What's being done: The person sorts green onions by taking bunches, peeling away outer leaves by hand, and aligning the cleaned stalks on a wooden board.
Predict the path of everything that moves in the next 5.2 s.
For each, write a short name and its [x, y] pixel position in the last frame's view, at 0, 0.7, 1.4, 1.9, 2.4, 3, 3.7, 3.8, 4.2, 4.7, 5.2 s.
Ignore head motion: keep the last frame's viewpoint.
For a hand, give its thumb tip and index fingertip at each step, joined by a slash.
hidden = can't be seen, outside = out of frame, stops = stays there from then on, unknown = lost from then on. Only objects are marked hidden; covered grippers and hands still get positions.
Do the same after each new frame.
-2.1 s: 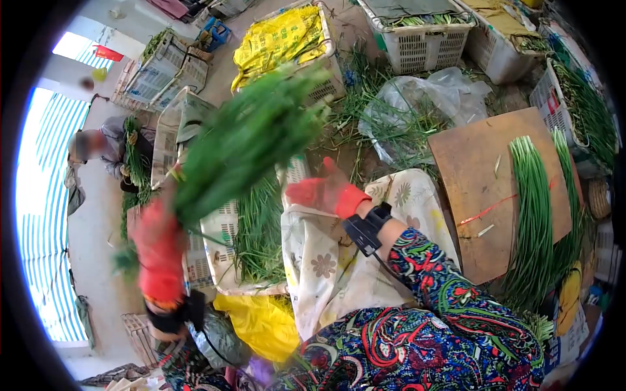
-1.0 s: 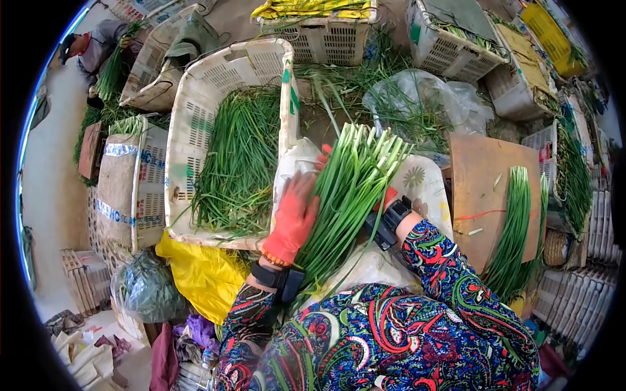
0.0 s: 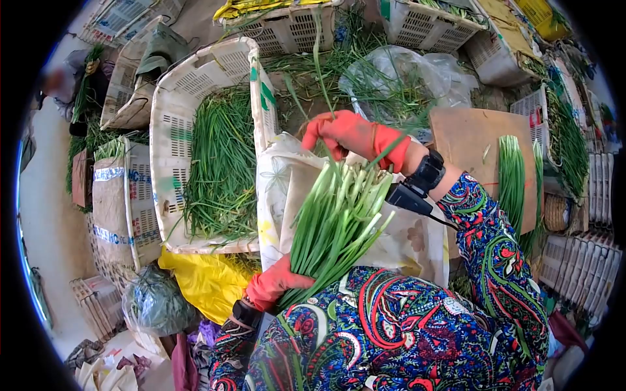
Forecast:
bunch of green onions: [333, 225] [299, 221] [295, 224] [299, 229] [296, 229] [303, 227] [301, 232] [303, 233] [308, 224] [314, 226] [318, 227]
left hand: [316, 285]/[321, 250] [277, 263]/[306, 243] [280, 266]/[293, 245] [281, 273]/[295, 250] [277, 266]/[293, 250] [287, 276]/[294, 250] [297, 279]/[302, 250] [297, 280]/[300, 251] [299, 281]/[299, 250] [307, 282]/[306, 248] [308, 283]/[308, 249]
right hand: [315, 133]/[309, 148] [350, 102]/[338, 106] [308, 183]/[302, 144] [310, 150]/[314, 162] [307, 188]/[293, 170] [364, 53]/[364, 46] [317, 186]/[318, 183] [318, 170]/[321, 166] [369, 43]/[366, 29] [307, 112]/[291, 86] [303, 107]/[303, 105]

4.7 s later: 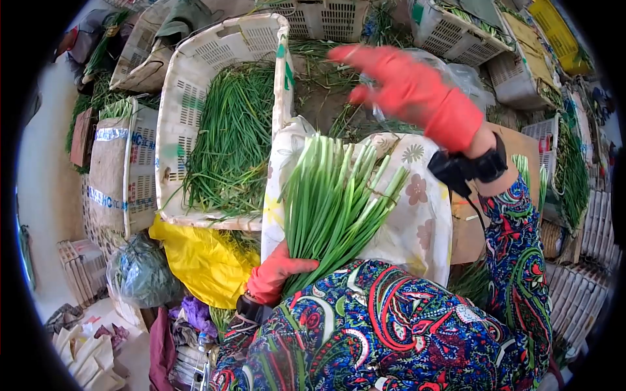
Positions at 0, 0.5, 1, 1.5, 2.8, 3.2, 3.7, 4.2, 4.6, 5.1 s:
bunch of green onions: [331, 210] [333, 212] [314, 212] [319, 208] [307, 212] [307, 213] [305, 212] [308, 209] [308, 212] [315, 214]
left hand: [316, 268]/[318, 232] [317, 269]/[320, 234] [294, 250]/[310, 228] [303, 264]/[307, 231] [286, 257]/[301, 234] [280, 257]/[295, 236] [281, 256]/[297, 234] [284, 256]/[301, 231] [284, 263]/[302, 239] [290, 267]/[305, 237]
right hand: [352, 91]/[340, 62] [339, 88]/[338, 86] [351, 188]/[336, 179] [365, 119]/[367, 85] [369, 191]/[361, 178] [486, 45]/[474, 37] [453, 56]/[443, 51] [367, 177]/[354, 181] [380, 154]/[356, 148] [373, 184]/[387, 187]

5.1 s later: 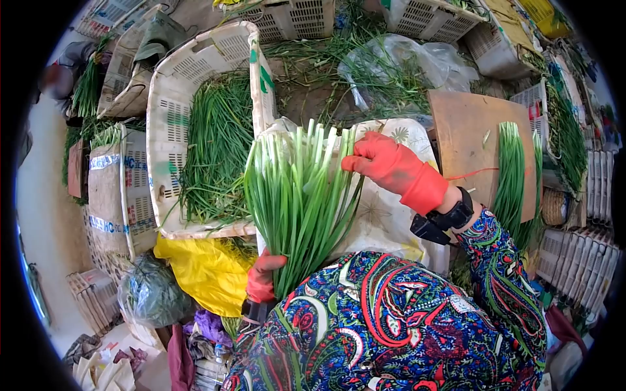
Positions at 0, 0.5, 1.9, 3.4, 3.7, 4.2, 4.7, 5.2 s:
bunch of green onions: [298, 207] [301, 208] [310, 203] [361, 103] outside [323, 119] [292, 110] [332, 181]
left hand: [280, 262]/[293, 232] [286, 266]/[292, 235] [295, 268]/[302, 234] [281, 203]/[273, 162] [223, 182]/[218, 137] [288, 173]/[347, 165] [290, 215]/[306, 202] [299, 301]/[313, 273]
right hand: [349, 168]/[365, 169] [416, 17]/[408, 12] [392, 63]/[387, 78] outside unknown

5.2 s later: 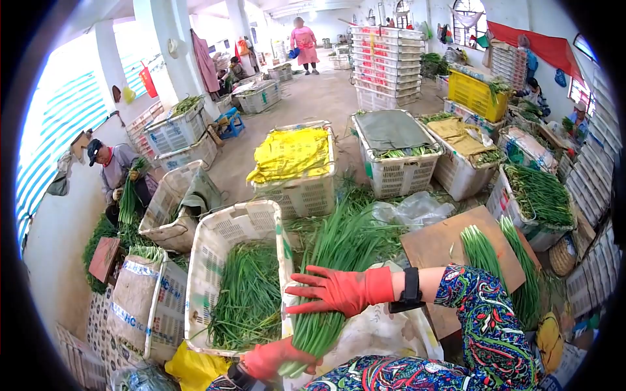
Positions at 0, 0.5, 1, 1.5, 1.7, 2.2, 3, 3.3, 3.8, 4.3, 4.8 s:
bunch of green onions: [331, 283] [442, 275] [504, 243] [550, 248] [494, 257] [479, 268] [477, 268] [474, 266] [471, 272] [468, 278] [468, 278]
left hand: [313, 359]/[324, 348] [367, 296]/[372, 289] [422, 244]/[426, 243] [456, 259]/[461, 260] [452, 265]/[455, 266] [459, 275]/[463, 264] [469, 234]/[466, 228] [470, 230]/[466, 232] [418, 178]/[416, 176] [299, 137]/[300, 138] [325, 138]/[323, 138]
right hand: [332, 308]/[288, 309] [451, 270]/[432, 244] [508, 256]/[522, 233] [542, 272]/[561, 252] [497, 270]/[515, 250] [470, 268]/[494, 247] [487, 257]/[498, 255] [486, 258]/[498, 255] [486, 260]/[498, 255] [469, 174]/[479, 154] [387, 97]/[405, 87]

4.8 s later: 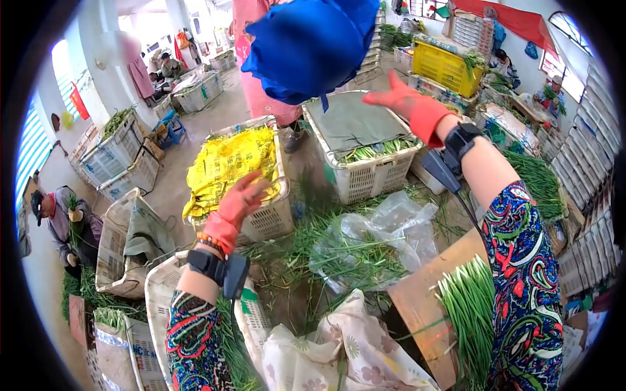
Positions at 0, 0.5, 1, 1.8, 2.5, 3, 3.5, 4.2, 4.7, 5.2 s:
folded blue umbrella: [311, 47] [316, 64] [272, 106] [199, 324] hidden hidden hidden hidden hidden hidden
left hand: [262, 182]/[261, 175] [248, 204]/[251, 201] [246, 151]/[258, 147] [250, 378]/[208, 350] unknown
right hand: [367, 97]/[392, 74] [339, 81]/[371, 40] [338, 112]/[356, 75] [231, 376]/[209, 350] unknown

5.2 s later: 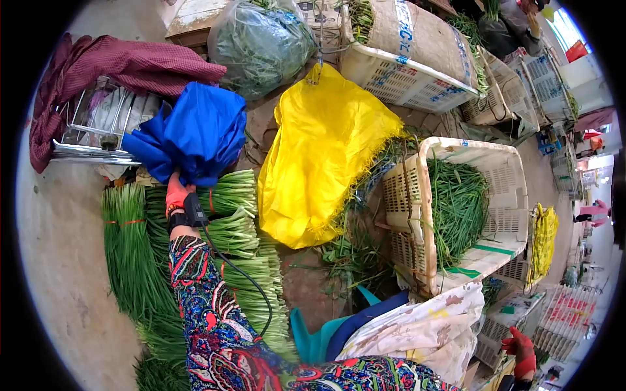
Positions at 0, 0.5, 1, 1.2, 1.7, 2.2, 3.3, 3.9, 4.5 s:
folded blue umbrella: [191, 135] [183, 115] [187, 112] [191, 123] [195, 114] stops
bunch of unpeeled green onions: hidden hidden hidden hidden hidden hidden [469, 191] [473, 192] [505, 241]
left hand: [191, 173]/[178, 164] [193, 155]/[179, 141] [195, 138]/[184, 134] [203, 151]/[201, 151] [301, 176]/[317, 177] [530, 253]/[525, 247] [469, 211]/[477, 187] [468, 196]/[463, 183] [482, 242]/[491, 223]
right hand: [518, 330]/[512, 331] [517, 332]/[510, 334] [526, 343]/[518, 342] [516, 353]/[507, 355] [492, 381]/[489, 374] [493, 384]/[488, 377] [504, 270]/[506, 264] [502, 272]/[506, 262] [510, 261]/[506, 249]

